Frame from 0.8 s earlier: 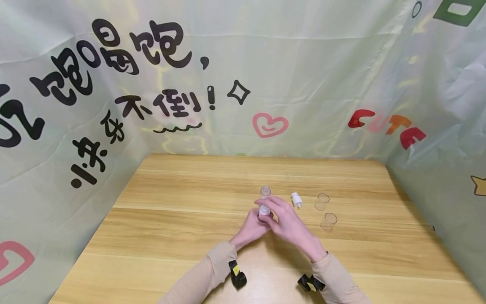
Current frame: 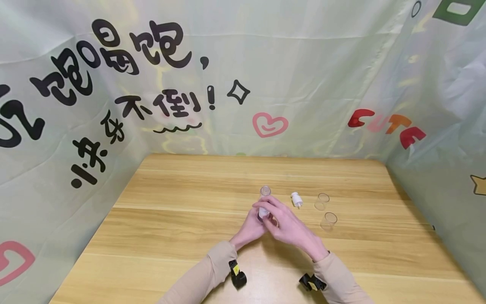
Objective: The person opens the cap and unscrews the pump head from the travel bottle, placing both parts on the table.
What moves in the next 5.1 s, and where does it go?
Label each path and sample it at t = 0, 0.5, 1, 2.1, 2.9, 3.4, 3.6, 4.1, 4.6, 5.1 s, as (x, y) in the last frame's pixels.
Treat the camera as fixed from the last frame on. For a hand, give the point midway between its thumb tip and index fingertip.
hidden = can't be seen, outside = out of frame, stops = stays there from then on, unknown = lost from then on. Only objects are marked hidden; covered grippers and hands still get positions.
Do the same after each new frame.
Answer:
white pump head: (264, 212) (263, 212) (264, 211) (269, 203) (299, 196) (307, 200) (308, 203) (305, 211) (302, 217) (300, 218)
right hand: (261, 215) (262, 214) (263, 213) (272, 203) (298, 191) (308, 199) (307, 202) (305, 210) (301, 221) (299, 223)

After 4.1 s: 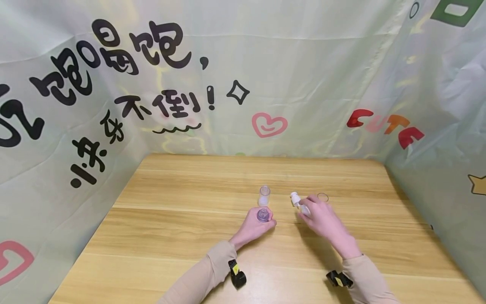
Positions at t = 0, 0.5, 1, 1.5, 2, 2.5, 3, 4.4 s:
white pump head: (305, 210) (301, 217) stops
right hand: (304, 210) (300, 221) (299, 223) (297, 218) (294, 216) (293, 214) (294, 213) (298, 207)

